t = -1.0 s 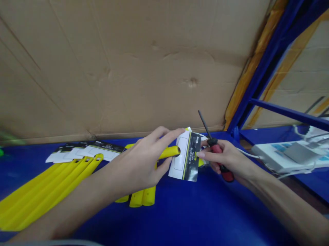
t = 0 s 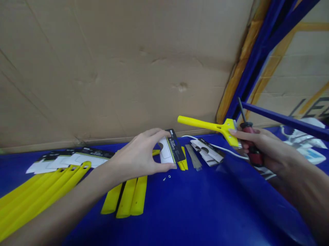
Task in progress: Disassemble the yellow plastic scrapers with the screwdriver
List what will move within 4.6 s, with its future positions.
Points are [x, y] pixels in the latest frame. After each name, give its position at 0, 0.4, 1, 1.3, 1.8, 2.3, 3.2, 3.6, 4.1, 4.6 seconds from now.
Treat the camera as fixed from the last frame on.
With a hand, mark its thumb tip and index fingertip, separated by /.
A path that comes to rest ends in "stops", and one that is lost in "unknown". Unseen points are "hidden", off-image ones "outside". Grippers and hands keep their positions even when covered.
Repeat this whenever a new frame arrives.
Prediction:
red and black screwdriver: [249, 137] [264, 130] [243, 138] [205, 154] [201, 154] [213, 162] [211, 161] [209, 159] [198, 149] [205, 150]
yellow plastic scraper: [210, 128] [226, 118] [204, 128] [169, 161] [131, 193] [129, 195] [129, 195] [128, 196] [127, 200] [128, 202]
black and white packaging card: [171, 148] [213, 134] [208, 150] stops
metal scraper blade: hidden [252, 124] [231, 135] [195, 156] [164, 148] [163, 151] [163, 152] [163, 153] [159, 159] [163, 158]
left hand: [175, 164]/[172, 136] [222, 149]/[213, 127] [196, 143]/[191, 138] [169, 168]/[172, 153] [156, 174]/[154, 153] [159, 171]/[153, 156] [155, 171]/[154, 159] [157, 172]/[155, 159] [157, 175]/[156, 181] [161, 174]/[157, 183]

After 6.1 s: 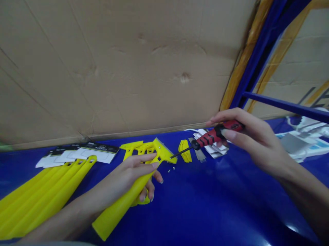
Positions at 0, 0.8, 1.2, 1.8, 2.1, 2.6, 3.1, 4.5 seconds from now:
yellow plastic scraper: [135, 187] [136, 188] [136, 188] [140, 192] [140, 192] [136, 197] [137, 195] [139, 195]
metal scraper blade: [167, 148] [168, 147] [168, 148] [174, 151] [175, 151] [172, 152] stops
left hand: [164, 163]/[163, 163] [163, 163]/[163, 158] [166, 164]/[165, 163] [168, 167]/[170, 160] [168, 167]/[171, 164] [171, 171]/[166, 171] [169, 167]/[166, 165] [167, 171]/[168, 166]
right hand: [219, 131]/[213, 126] [219, 126]/[217, 122] [217, 133]/[216, 121] [215, 126]/[230, 120] [216, 125]/[230, 120] [214, 131]/[219, 130] [222, 125]/[219, 121] [222, 126]/[217, 113]

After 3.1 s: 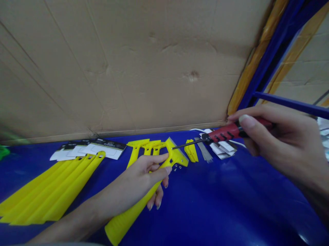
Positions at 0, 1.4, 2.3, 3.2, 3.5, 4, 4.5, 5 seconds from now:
red and black screwdriver: [224, 133] [222, 137] [219, 132] [219, 136] [218, 133] [226, 131] [227, 130] [219, 136]
yellow plastic scraper: [145, 191] [147, 192] [147, 190] [147, 190] [147, 191] [146, 188] [155, 161] [157, 162]
left hand: [176, 166]/[173, 163] [175, 169]/[174, 164] [177, 167]/[173, 173] [177, 167]/[172, 170] [177, 167]/[172, 172] [176, 166]/[175, 167] [161, 163]/[172, 149] [152, 165]/[172, 154]
right hand: [235, 124]/[231, 120] [234, 126]/[230, 112] [227, 129]/[232, 118] [223, 131]/[231, 117] [224, 130]/[230, 118] [231, 118]/[242, 116] [230, 118]/[238, 124] [221, 126]/[225, 129]

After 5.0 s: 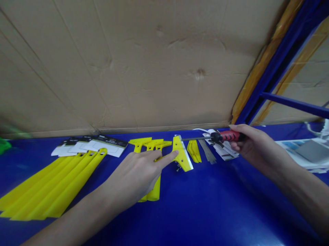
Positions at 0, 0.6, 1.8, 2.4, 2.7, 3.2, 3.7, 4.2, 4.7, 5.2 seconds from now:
red and black screwdriver: [224, 137] [223, 150] [214, 141] [218, 141] [215, 143] [217, 147] [219, 147] [208, 156] [186, 171] [188, 170]
yellow plastic scraper: [159, 161] [165, 161] [176, 141] [182, 142] [184, 144] [182, 149] [177, 146] [138, 151] [100, 180] [110, 181]
metal scraper blade: [187, 153] [195, 156] [204, 147] [213, 155] [212, 154] hidden hidden hidden [196, 150] [196, 150]
left hand: [154, 164]/[175, 154] [156, 161]/[181, 156] [175, 144]/[179, 142] [183, 146]/[186, 145] [181, 149]/[187, 147] [180, 156]/[184, 158] [178, 151]/[180, 149] [155, 143]/[154, 128] [115, 158]/[125, 151] [119, 160]/[126, 153]
right hand: [227, 127]/[231, 129] [195, 154]/[197, 153] [200, 148]/[204, 147] [208, 148]/[209, 146] [212, 151]/[209, 148] [207, 156]/[204, 152] [205, 152]/[204, 148] [189, 156]/[191, 146] [173, 179]/[174, 151] [174, 177]/[175, 152]

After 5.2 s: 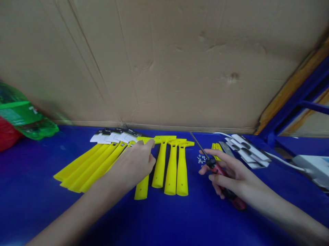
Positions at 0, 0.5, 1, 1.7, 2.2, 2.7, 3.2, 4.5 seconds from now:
red and black screwdriver: [217, 171] [214, 165] [210, 171] [209, 172] [213, 170] [232, 156] [244, 152] hidden
yellow plastic scraper: [144, 169] [152, 166] [160, 169] [158, 176] stops
yellow plastic scraper: [111, 166] [111, 166] [111, 166] [114, 168] [119, 161] [169, 147] [196, 151] hidden
black and white packaging card: [129, 137] [129, 137] [129, 137] [136, 139] [138, 133] [190, 138] [217, 153] [208, 136]
left hand: [148, 152]/[151, 147] [167, 146]/[164, 142] [171, 151]/[171, 142] [148, 151]/[149, 147] [130, 148]/[142, 139] [166, 152]/[176, 151] [202, 153]/[208, 146] [210, 152]/[212, 127]
right hand: [206, 175]/[201, 152] [201, 170]/[196, 152] [197, 178]/[191, 153] [201, 178]/[193, 149] [202, 174]/[197, 146] [214, 142]/[209, 141] [219, 154]/[224, 151] unknown

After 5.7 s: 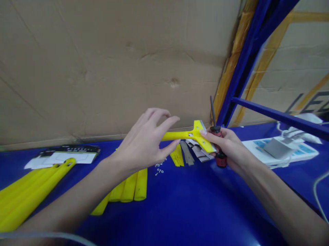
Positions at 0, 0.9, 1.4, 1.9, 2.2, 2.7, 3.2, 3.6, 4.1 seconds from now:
red and black screwdriver: [217, 137] [198, 138] [183, 139] [166, 131] [169, 129] [171, 129] [172, 129] [171, 136] hidden
yellow plastic scraper: [185, 135] [138, 157] [136, 162] [133, 161] [134, 159] [134, 158] [134, 158] [134, 160] [138, 163]
left hand: [180, 140]/[180, 124] [145, 156]/[150, 151] [143, 165]/[148, 156] [141, 164]/[143, 162] [141, 161]/[146, 158] [141, 161]/[147, 157] [141, 160]/[147, 156] [141, 162]/[146, 156] [143, 165]/[149, 161]

